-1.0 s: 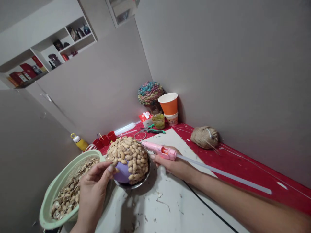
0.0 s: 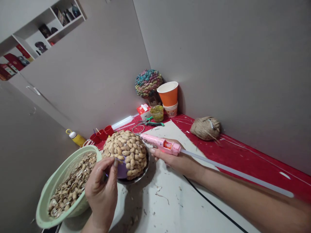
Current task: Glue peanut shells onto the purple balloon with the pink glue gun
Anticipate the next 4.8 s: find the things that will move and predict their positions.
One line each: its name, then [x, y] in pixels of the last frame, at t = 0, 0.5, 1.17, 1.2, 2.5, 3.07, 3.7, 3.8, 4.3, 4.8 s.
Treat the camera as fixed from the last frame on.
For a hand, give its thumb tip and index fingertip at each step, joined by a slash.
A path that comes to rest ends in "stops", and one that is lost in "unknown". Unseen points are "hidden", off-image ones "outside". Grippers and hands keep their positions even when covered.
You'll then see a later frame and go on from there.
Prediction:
right hand: [149, 150]/[146, 146] [149, 150]/[146, 146] [149, 150]/[145, 144] [149, 150]/[144, 143] [148, 153]/[143, 144] [149, 154]/[144, 147] [149, 154]/[147, 154] [149, 155]/[148, 155] [149, 155]/[149, 155] [150, 152]/[155, 157]

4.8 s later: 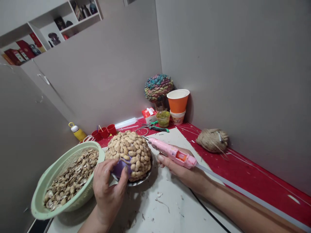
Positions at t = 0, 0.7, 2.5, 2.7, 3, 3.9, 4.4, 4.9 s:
peanut shell: [125, 161] [122, 167] hidden hidden hidden hidden hidden hidden
peanut shell: hidden hidden hidden hidden [74, 165] [122, 161] [124, 161] [124, 162]
left hand: [122, 168]/[119, 162] [121, 171]/[117, 165] [77, 171]/[79, 171] [73, 166]/[74, 165] [74, 165]/[73, 164] [120, 168]/[125, 168] [121, 169]/[125, 165] [122, 167]/[122, 165]
right hand: [158, 155]/[161, 161] [157, 156]/[155, 157] unknown

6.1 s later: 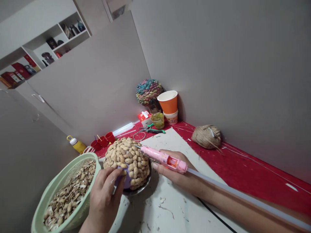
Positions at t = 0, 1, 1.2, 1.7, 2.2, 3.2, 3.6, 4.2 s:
pink glue gun: [165, 159] [175, 160] [175, 160] [171, 156] [170, 157] [170, 150] [143, 103] [153, 133]
peanut shell: [123, 173] [140, 185] [148, 189] [167, 203] outside [168, 205] [163, 195] [138, 190]
left hand: [120, 177]/[124, 172] [139, 180]/[143, 177] [146, 185]/[150, 177] [162, 197]/[164, 190] outside/[194, 224] [169, 208]/[170, 197] [167, 202]/[168, 192] [135, 196]/[139, 185]
right hand: [153, 165]/[160, 169] [154, 165]/[152, 158] [156, 168]/[160, 167] [156, 162]/[163, 167] [154, 162]/[162, 168] [153, 155]/[159, 161] [132, 105]/[139, 109] [143, 137]/[144, 141]

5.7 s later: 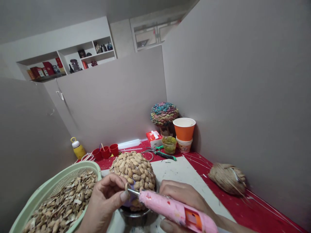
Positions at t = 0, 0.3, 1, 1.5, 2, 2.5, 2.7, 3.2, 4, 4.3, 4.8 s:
pink glue gun: [176, 211] [175, 209] [174, 210] [173, 210] [173, 209] [172, 208] [171, 207] [170, 207] [168, 205] stops
left hand: [128, 191]/[123, 189] [128, 192]/[123, 188] [128, 192]/[124, 184] [131, 193]/[124, 184] [132, 191]/[124, 181] [131, 189]/[123, 181] [129, 190]/[122, 180] [128, 189]/[119, 179] [126, 185]/[116, 176] stops
right hand: [165, 228]/[167, 217] [165, 223]/[167, 215] [155, 210]/[165, 212] [156, 210]/[166, 214] [159, 211]/[169, 210] [157, 210]/[163, 210] [157, 207]/[161, 209] [156, 208]/[163, 210] [158, 207]/[165, 210] [157, 205]/[167, 209] [159, 203]/[171, 207]

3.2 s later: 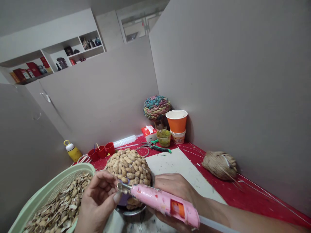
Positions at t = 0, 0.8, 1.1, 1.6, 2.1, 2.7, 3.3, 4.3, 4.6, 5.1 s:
peanut shell: [121, 188] [119, 185] [118, 184] [118, 184] [116, 183] [121, 187] [123, 187] [119, 183] [117, 182] [114, 184]
left hand: [120, 191]/[112, 181] [117, 187]/[109, 178] [116, 187]/[108, 177] [116, 187]/[107, 178] [114, 185]/[106, 177] [122, 192]/[112, 182] [121, 189]/[112, 182] [117, 187]/[107, 181] [115, 188]/[105, 181] [110, 187]/[101, 181]
right hand: [151, 205]/[158, 206] [152, 204]/[160, 207] [151, 203]/[161, 205] [153, 201]/[165, 203] [154, 201]/[168, 202] [153, 206]/[169, 205] [154, 211]/[169, 207] [155, 206]/[170, 205] [154, 205]/[169, 202] [155, 203]/[169, 204]

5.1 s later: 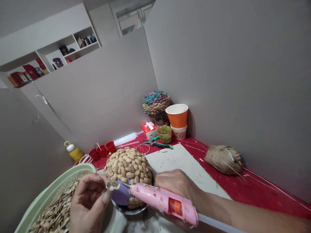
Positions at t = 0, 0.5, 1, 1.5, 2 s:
pink glue gun: [163, 201] [171, 166] [163, 164] [163, 165] [164, 166]
peanut shell: [112, 186] [117, 186] [121, 186] stops
left hand: [108, 189]/[99, 183] [110, 200]/[110, 202] [118, 210]/[129, 202] [117, 205]/[125, 194] [117, 199]/[127, 194]
right hand: [155, 204]/[170, 204] [153, 167]/[154, 170] [150, 171]/[144, 158] [151, 170]/[147, 167] [151, 171]/[148, 168]

